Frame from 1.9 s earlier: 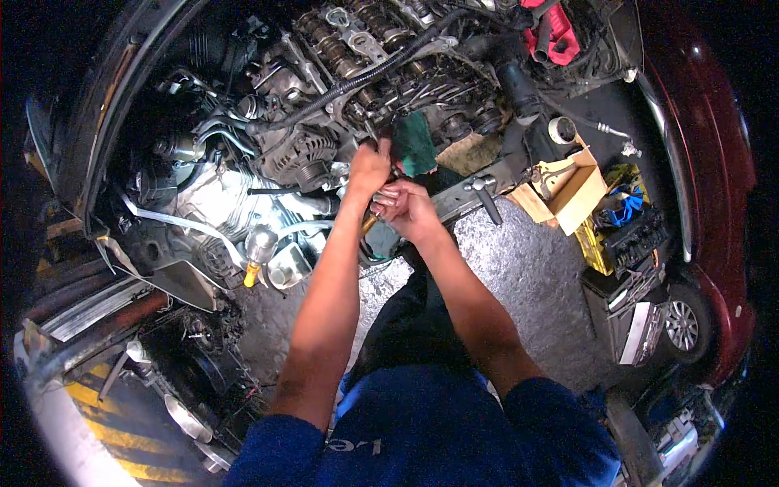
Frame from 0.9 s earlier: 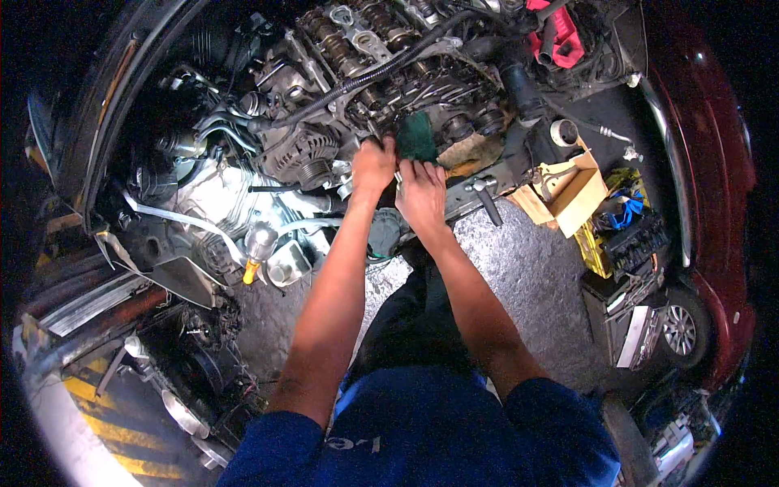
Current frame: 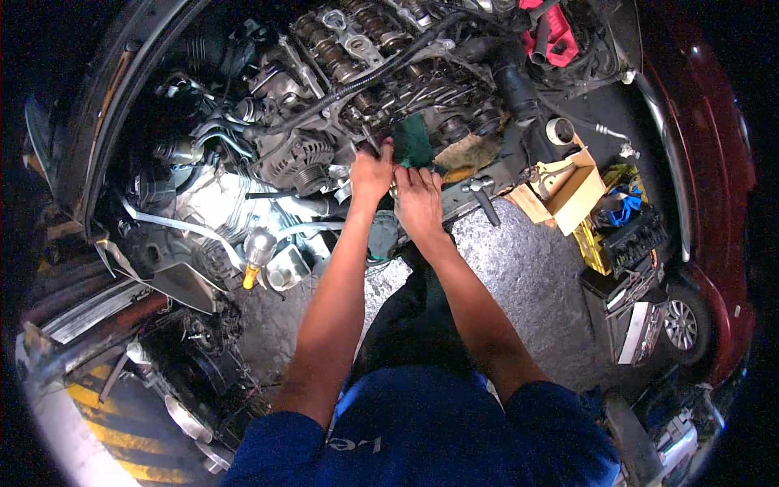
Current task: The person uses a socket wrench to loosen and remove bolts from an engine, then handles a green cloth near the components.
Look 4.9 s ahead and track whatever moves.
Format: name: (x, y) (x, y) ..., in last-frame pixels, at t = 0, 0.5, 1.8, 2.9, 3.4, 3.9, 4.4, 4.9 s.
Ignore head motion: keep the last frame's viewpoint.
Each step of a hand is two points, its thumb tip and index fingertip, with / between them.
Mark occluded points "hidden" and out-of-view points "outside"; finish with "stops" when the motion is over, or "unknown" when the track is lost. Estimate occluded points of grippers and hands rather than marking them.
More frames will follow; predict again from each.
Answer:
socket wrench with extension: (394, 184) (397, 182) (393, 182) (440, 209) (451, 215) stops
left hand: (385, 138)/(379, 157) (382, 140)/(372, 158) (377, 133)/(376, 146) (364, 127)/(377, 126) (355, 124)/(375, 127) (357, 124)/(371, 124) (363, 125)/(371, 131) (362, 126)/(368, 130)
right hand: (388, 191)/(392, 186) (385, 193)/(387, 185) (386, 187)/(392, 185) (431, 215)/(436, 209) (442, 218)/(446, 218) stops

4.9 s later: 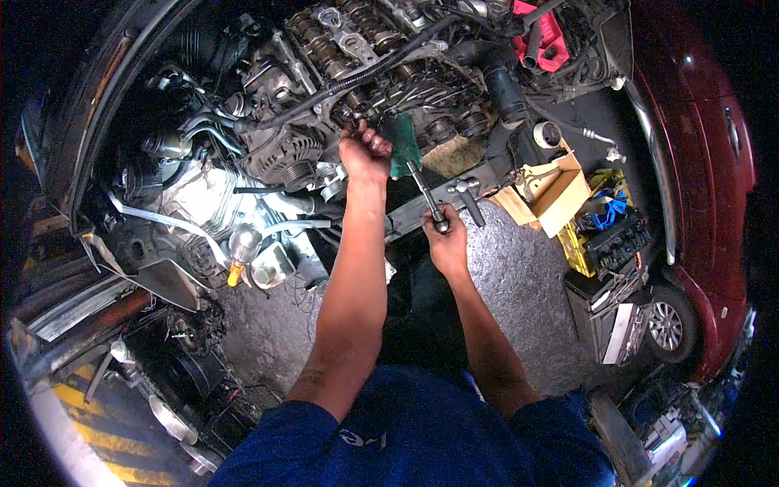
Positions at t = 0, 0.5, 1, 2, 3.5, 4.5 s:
socket wrench with extension: (437, 214) (438, 215) (440, 212) (385, 168) (392, 171) (395, 173)
small metal bolt: (355, 122) (351, 123) (373, 158) hidden hidden hidden
left hand: (351, 122)/(357, 127) (350, 122)/(358, 125) (364, 154)/(373, 159) (370, 122)/(380, 136) (380, 118)/(386, 136) (391, 123)/(380, 141)
right hand: (426, 216)/(430, 218) (428, 216)/(433, 220) (428, 217)/(431, 215) (378, 168)/(391, 158) (396, 177)/(400, 165) (403, 172)/(403, 155)

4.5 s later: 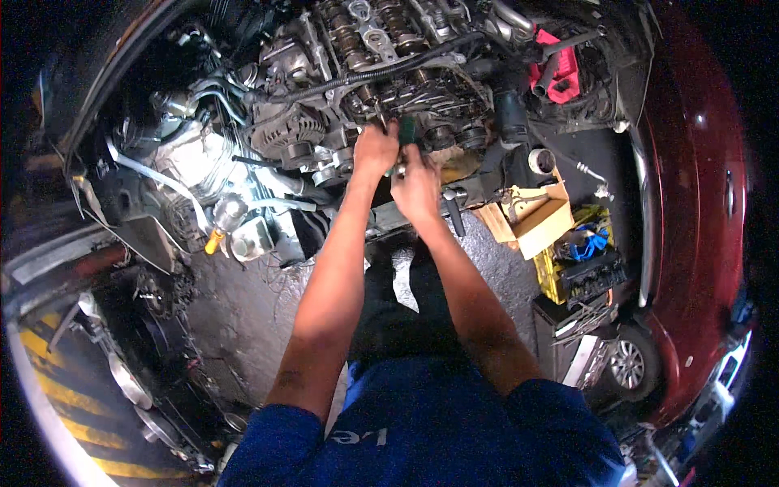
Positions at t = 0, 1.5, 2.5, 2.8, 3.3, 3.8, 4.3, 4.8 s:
socket wrench with extension: (399, 168) (396, 179) (471, 210) (493, 225) stops
left hand: (406, 121)/(391, 136) (404, 111)/(396, 127) (384, 100)/(392, 103) (378, 101)/(385, 102) (372, 98)/(381, 98) (378, 99)/(384, 107) stops
right hand: (407, 169)/(411, 153) (398, 171)/(398, 173) (461, 215)/(467, 210) (483, 234)/(488, 229) (480, 236)/(485, 229) (482, 235)/(485, 228) (484, 234)/(489, 227) (478, 235)/(483, 229)

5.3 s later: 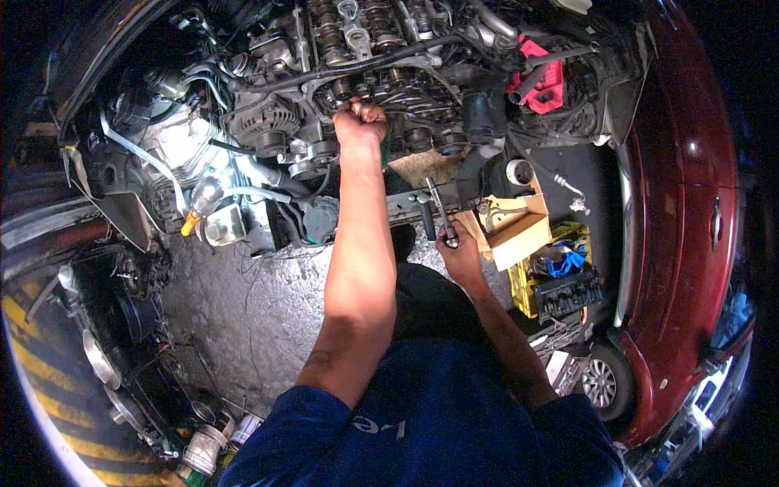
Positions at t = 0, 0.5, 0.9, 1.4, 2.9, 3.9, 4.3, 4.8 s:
socket wrench with extension: (448, 229) (449, 231) (448, 232) (441, 229) (421, 153) (398, 145) (399, 157) (392, 163)
small metal bolt: (349, 102) (351, 102) (352, 102) (349, 110) (366, 159) hidden hidden hidden
left hand: (344, 98)/(351, 99) (343, 100)/(354, 99) (344, 97)/(354, 98) (347, 105)/(351, 111) (335, 134)/(376, 133) (408, 107)/(385, 119) (401, 99)/(394, 110) (405, 111)/(385, 130)
right hand: (438, 239)/(443, 233) (439, 242)/(445, 235) (438, 243)/(444, 236) (432, 241)/(437, 234) (405, 153)/(406, 153) (394, 152)/(402, 145) (403, 144)/(398, 143) (400, 152)/(397, 151)

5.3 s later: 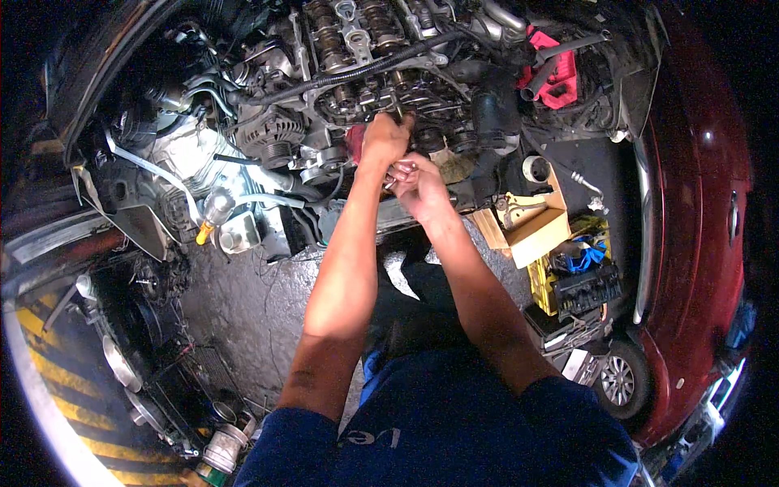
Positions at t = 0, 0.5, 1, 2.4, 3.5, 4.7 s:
left hand: (410, 116)/(392, 131) (415, 107)/(405, 127) (398, 121)/(392, 127) (406, 118)/(394, 131) (408, 117)/(397, 130) (420, 115)/(414, 126)
right hand: (399, 163)/(400, 163) (404, 161)/(405, 158) (393, 171)/(394, 166) (402, 164)/(409, 150) stops

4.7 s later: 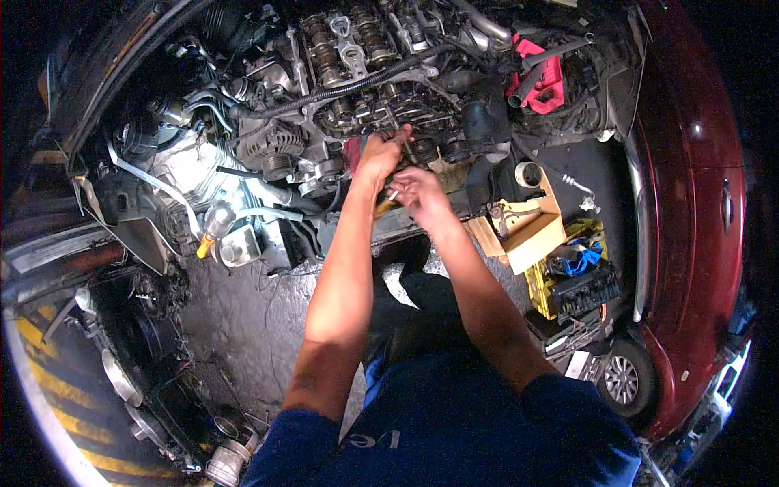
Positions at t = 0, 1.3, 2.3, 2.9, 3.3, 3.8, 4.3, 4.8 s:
socket wrench with extension: (398, 186) (405, 166) (405, 176) (417, 178) (452, 204) (453, 190) (439, 149) (420, 154)
small metal bolt: hidden hidden hidden (391, 103) (393, 106) (389, 132) (382, 174) hidden
left hand: (415, 125)/(409, 136) (403, 127)/(390, 141) (407, 119)/(410, 135) (391, 105)/(392, 110) (389, 102)/(402, 108) (380, 128)/(392, 132) (377, 151)/(384, 172) (366, 130)/(381, 140)
right hand: (402, 170)/(406, 161) (392, 172)/(393, 168) (396, 170)/(401, 165) (406, 185)/(417, 175) (441, 209)/(447, 202) (439, 194)/(444, 191) (426, 153)/(430, 150) (411, 162)/(425, 152)

